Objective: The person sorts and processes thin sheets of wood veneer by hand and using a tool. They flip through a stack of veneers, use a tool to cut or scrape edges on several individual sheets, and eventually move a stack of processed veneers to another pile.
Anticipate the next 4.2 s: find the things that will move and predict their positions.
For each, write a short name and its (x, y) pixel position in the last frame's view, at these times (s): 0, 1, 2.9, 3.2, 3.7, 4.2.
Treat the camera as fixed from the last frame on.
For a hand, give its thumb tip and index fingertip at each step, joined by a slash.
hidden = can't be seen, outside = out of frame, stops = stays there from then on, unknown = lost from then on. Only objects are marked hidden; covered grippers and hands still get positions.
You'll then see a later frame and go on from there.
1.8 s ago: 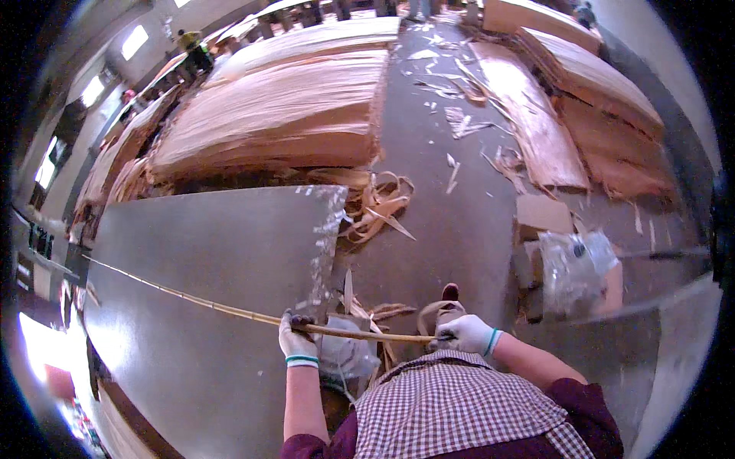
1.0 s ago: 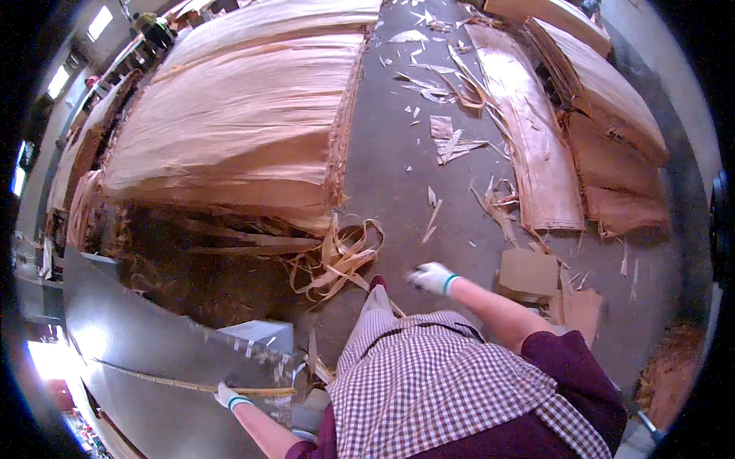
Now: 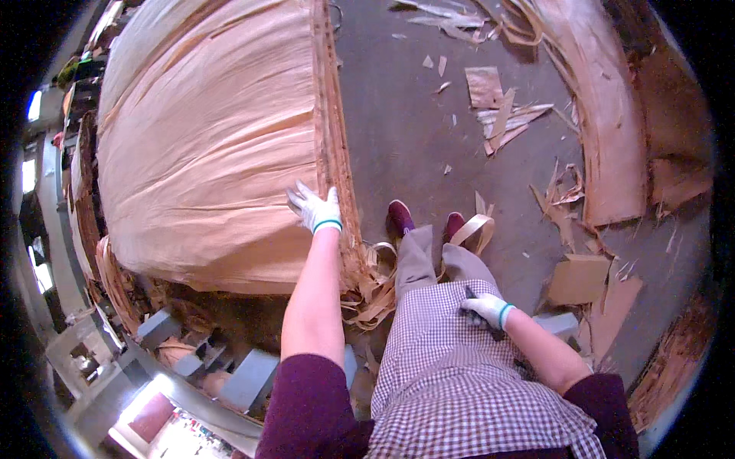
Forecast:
flat black knife: (482, 312) (338, 183) (291, 228) (282, 262) (344, 96) hidden
bundle of veneer sheets: (212, 143) (233, 107) (214, 89) (199, 75) (172, 94) (187, 82)
left hand: (331, 192)/(294, 182) (281, 194)/(271, 181) (228, 167)/(228, 165) (226, 167)/(226, 165) (231, 171)/(229, 173) (248, 197)/(250, 193)
right hand: (462, 302)/(462, 311) (322, 182)/(323, 184) (286, 234)/(283, 236) (281, 268)/(283, 268) (321, 70)/(321, 83) outside/(316, 10)

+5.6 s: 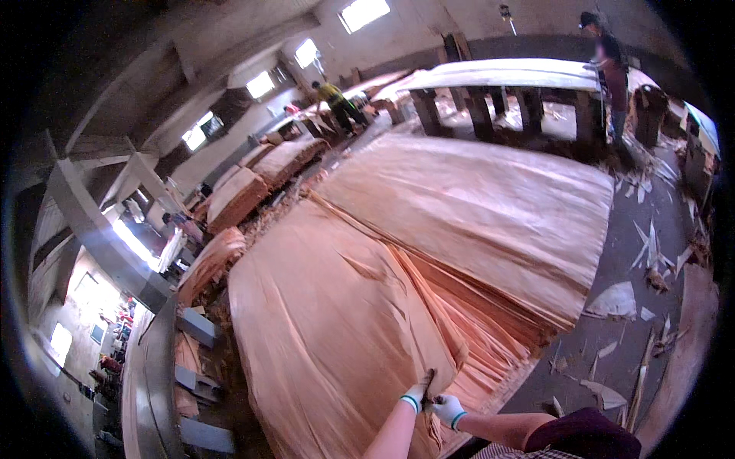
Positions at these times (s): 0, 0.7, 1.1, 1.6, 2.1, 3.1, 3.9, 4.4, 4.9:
flat black knife: (431, 400) (460, 422) (546, 418) hidden hidden (354, 447) (401, 258) (396, 319) (479, 386)
bundle of veneer sheets: (327, 321) (309, 325) (302, 331) (298, 334) (300, 337) (298, 333) (299, 338) (294, 337) (317, 331)
left hand: (433, 373)/(442, 384) (408, 393)/(404, 395) (405, 403)/(398, 404) (401, 402)/(394, 403) (403, 405)/(396, 405) (402, 404)/(391, 405) (400, 404)/(395, 405) (400, 403)/(391, 404) (409, 403)/(399, 403)
right hand: (428, 405)/(429, 402) (463, 428)/(456, 424) (544, 430)/(549, 425) (527, 431)/(534, 427) (523, 432)/(528, 431) (349, 458)/(355, 454) (372, 227)/(362, 227) (365, 340)/(360, 340) (452, 395)/(446, 397)

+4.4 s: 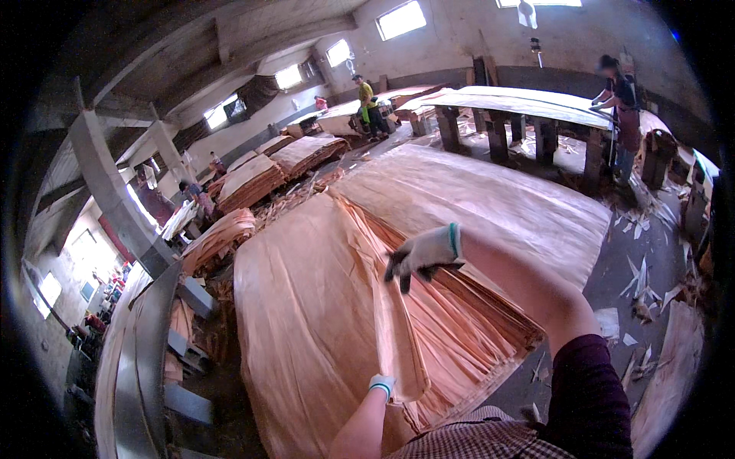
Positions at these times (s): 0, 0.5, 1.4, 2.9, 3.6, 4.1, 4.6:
flat black knife: (427, 265) (476, 353) (454, 384) hidden hidden hidden hidden
bundle of veneer sheets: (310, 304) (333, 301) (321, 304) (315, 309) (326, 310) (331, 305) (330, 330)
left hand: (398, 377)/(389, 380) (407, 377)/(397, 379) (399, 380)/(392, 380) (399, 386)/(392, 386) (398, 381)/(392, 381) (382, 381)/(379, 382) (325, 382)/(327, 380)
right hand: (403, 277)/(395, 282) (453, 358)/(447, 362) (444, 390)/(447, 388) (478, 423)/(482, 420) (477, 430)/(481, 426) (471, 433)/(475, 429) (470, 439)/(473, 437)

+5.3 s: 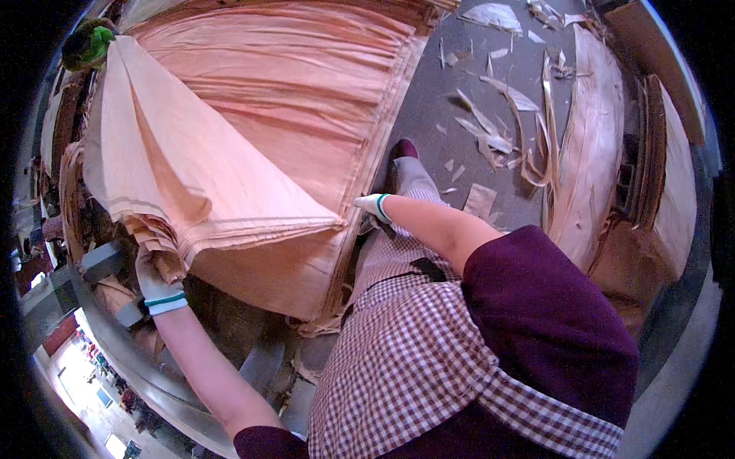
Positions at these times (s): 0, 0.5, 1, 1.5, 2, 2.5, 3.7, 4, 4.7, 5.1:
flat black knife: hidden (339, 244) (323, 252) (298, 292) (281, 341) (283, 368) (222, 358) outside (367, 124) (365, 163)
bundle of veneer sheets: (184, 166) (184, 184) (172, 222) (163, 270) (155, 331) (154, 376) outside (59, 369) (220, 129) (223, 145)
left hand: (143, 237)/(142, 223) (156, 272)/(159, 261) (174, 320)/(164, 311) (173, 351)/(174, 338) (178, 396)/(166, 391) (168, 436)/(159, 453) unknown
right hand: (350, 199)/(358, 218) (341, 212)/(328, 220) (318, 227)/(320, 234) (278, 279)/(283, 282) (260, 337)/(266, 335) (260, 361)/(263, 357) (98, 337)/(105, 335) unknown

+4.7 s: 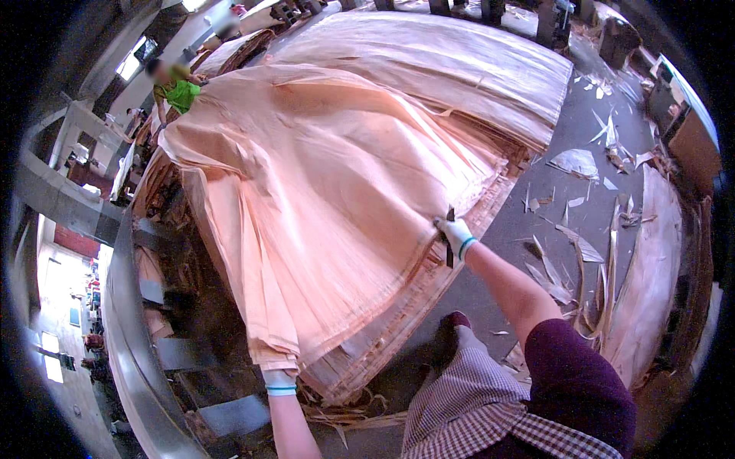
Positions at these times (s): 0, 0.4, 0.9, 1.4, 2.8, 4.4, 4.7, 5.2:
flat black knife: (449, 238) (435, 278) (449, 274) (396, 303) (422, 292) hidden hidden hidden
bundle of veneer sheets: (327, 189) (325, 203) (350, 213) (358, 258) (341, 234) (316, 219) stops
left hand: (264, 337)/(273, 328) (302, 363)/(301, 356) (325, 373)/(330, 368) (345, 373)/(339, 373) (314, 385)/(318, 385) (439, 399)/(438, 397) outside outside
right hand: (435, 218)/(437, 224) (422, 262)/(425, 268) (432, 258)/(433, 262) (386, 309)/(394, 307) (409, 275)/(413, 278) (558, 309)/(559, 304) (492, 329)/(496, 323) (80, 414)/(71, 391)

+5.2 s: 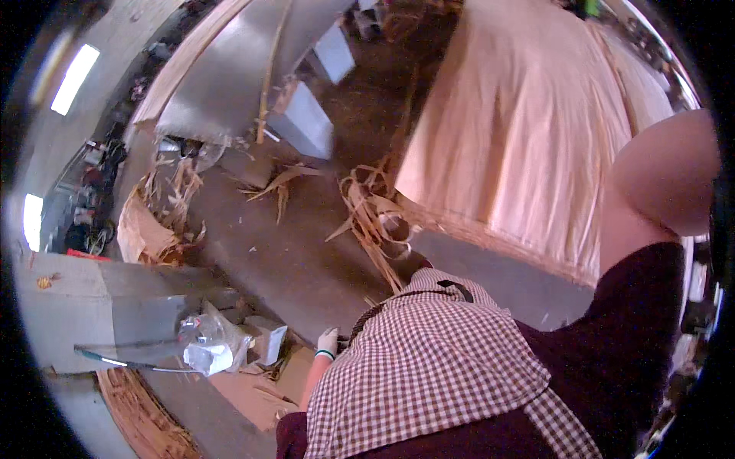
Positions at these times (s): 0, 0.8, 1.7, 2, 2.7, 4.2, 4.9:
long bamboo stick: (272, 60) (268, 53) (296, 73) (394, 81) (543, 180) (551, 216) (579, 171)
flat black knife: hidden hidden hidden (508, 288) (512, 284) (516, 313) (571, 299)
single veneer sheet: hidden hidden hidden hidden (496, 138) (532, 131) (549, 130)
left hand: (341, 332)/(343, 330) (247, 132)/(244, 127) (306, 190)/(300, 182) (373, 230)/(372, 227) (433, 231)/(431, 227) (459, 180)/(456, 171) (561, 219)/(550, 219)
right hand: (645, 25)/(633, 7) (563, 11)/(574, 12) unknown

